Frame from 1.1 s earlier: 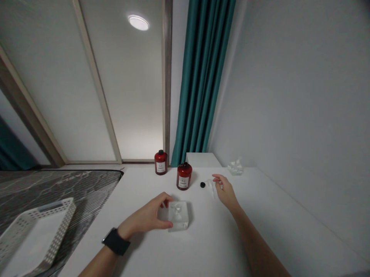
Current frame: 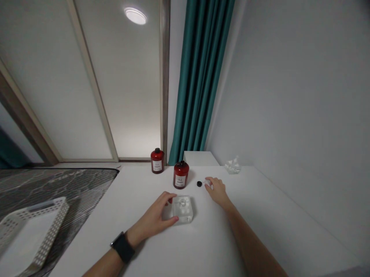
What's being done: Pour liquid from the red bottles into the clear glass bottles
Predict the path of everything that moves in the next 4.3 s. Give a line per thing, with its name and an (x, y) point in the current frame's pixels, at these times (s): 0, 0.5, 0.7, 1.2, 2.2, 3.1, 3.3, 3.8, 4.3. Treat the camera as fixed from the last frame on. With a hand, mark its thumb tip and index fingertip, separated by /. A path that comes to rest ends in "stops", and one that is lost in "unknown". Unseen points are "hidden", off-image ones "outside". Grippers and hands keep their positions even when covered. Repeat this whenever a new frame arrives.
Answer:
white pump dispenser top: (208, 182) (209, 181) (200, 183) (196, 183) (186, 193) (177, 202) stops
right hand: (207, 185)/(205, 180) (208, 179)/(207, 177) (203, 179)/(200, 177) (198, 183)/(202, 178) (188, 198)/(185, 186) (182, 207)/(176, 199) (182, 207)/(176, 199) (180, 207)/(178, 188) (182, 207)/(179, 187)

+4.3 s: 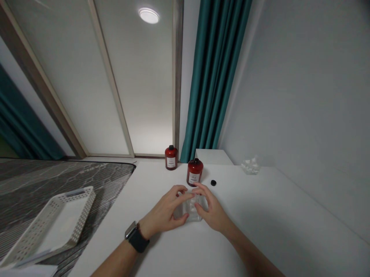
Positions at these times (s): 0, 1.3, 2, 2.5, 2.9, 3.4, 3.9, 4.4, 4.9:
right hand: (197, 204)/(193, 184) (198, 203)/(192, 186) (196, 203)/(193, 185) (197, 200)/(194, 194) (199, 198)/(196, 194) (197, 205)/(192, 190) (194, 207)/(193, 185) stops

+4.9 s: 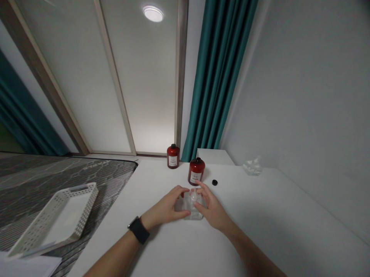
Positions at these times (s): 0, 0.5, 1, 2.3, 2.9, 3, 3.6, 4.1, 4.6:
left hand: (189, 213)/(191, 192) (189, 212)/(191, 192) (189, 211)/(192, 191) (190, 212)/(191, 193) (187, 211)/(189, 191) (186, 210)/(188, 191) (185, 209)/(185, 195) (187, 218)/(189, 193) (181, 204)/(181, 193)
right hand: (193, 203)/(194, 182) (195, 201)/(196, 179) (193, 201)/(195, 180) (194, 200)/(198, 177) (194, 203)/(197, 180) (195, 207)/(196, 183) (191, 213)/(193, 183) (192, 214)/(191, 186) (196, 211)/(194, 191)

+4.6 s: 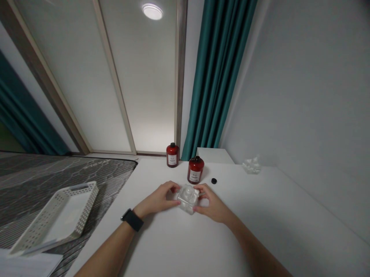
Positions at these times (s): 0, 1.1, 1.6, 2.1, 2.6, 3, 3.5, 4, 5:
clear square glass bottle: (188, 199) (190, 197) (191, 198) (204, 190) (226, 178) (230, 178) stops
white pump dispenser top: (190, 192) (191, 192) (192, 192) (207, 184) (231, 172) stops
left hand: (180, 202)/(180, 191) (184, 205)/(186, 187) (189, 208)/(189, 188) (188, 205)/(191, 189) (187, 206)/(193, 194) (187, 206)/(192, 194) (186, 206)/(192, 196) (186, 207)/(192, 198) (187, 205)/(191, 199)
right hand: (194, 209)/(193, 189) (192, 207)/(191, 185) (193, 208)/(191, 185) (208, 197)/(205, 177) (229, 183)/(229, 168) (231, 182)/(234, 168) (241, 177)/(241, 168) (217, 186)/(209, 175) (215, 191)/(208, 183)

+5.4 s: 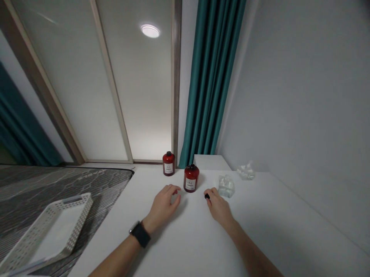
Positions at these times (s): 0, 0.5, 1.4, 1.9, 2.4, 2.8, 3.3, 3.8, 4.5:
red bottle with white label: (191, 178) (191, 178) (184, 202) (186, 203) (181, 208) stops
small black bottle cap: (207, 196) (207, 197) (202, 196) (200, 198) (198, 200) (193, 200) (192, 203) (193, 208) (194, 208)
left hand: (178, 196)/(181, 192) (193, 177)/(188, 166) (183, 206)/(186, 183) (191, 213)/(185, 188) (180, 220)/(186, 194) (186, 222)/(185, 194) stops
right hand: (209, 199)/(205, 196) (207, 200)/(204, 195) (202, 197)/(198, 196) (200, 200)/(200, 200) (198, 199)/(197, 196) (195, 203)/(194, 200) (194, 207)/(191, 202) (192, 211)/(190, 207) (194, 213)/(189, 205)

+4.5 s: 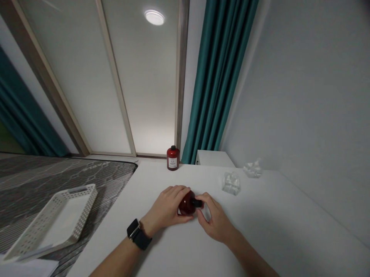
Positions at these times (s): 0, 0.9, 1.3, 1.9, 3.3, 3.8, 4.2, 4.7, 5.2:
left hand: (191, 215)/(193, 192) (194, 221)/(195, 193) (195, 222)/(195, 196) (189, 214)/(193, 196) (193, 213)/(194, 193) (192, 215)/(194, 196) stops
right hand: (199, 209)/(195, 201) (198, 207)/(197, 204) (199, 206)/(198, 203) (202, 201)/(200, 206) (199, 204)/(195, 197) (197, 204)/(194, 200) (198, 205)/(194, 201) (198, 207)/(194, 204) (199, 203)/(195, 203)

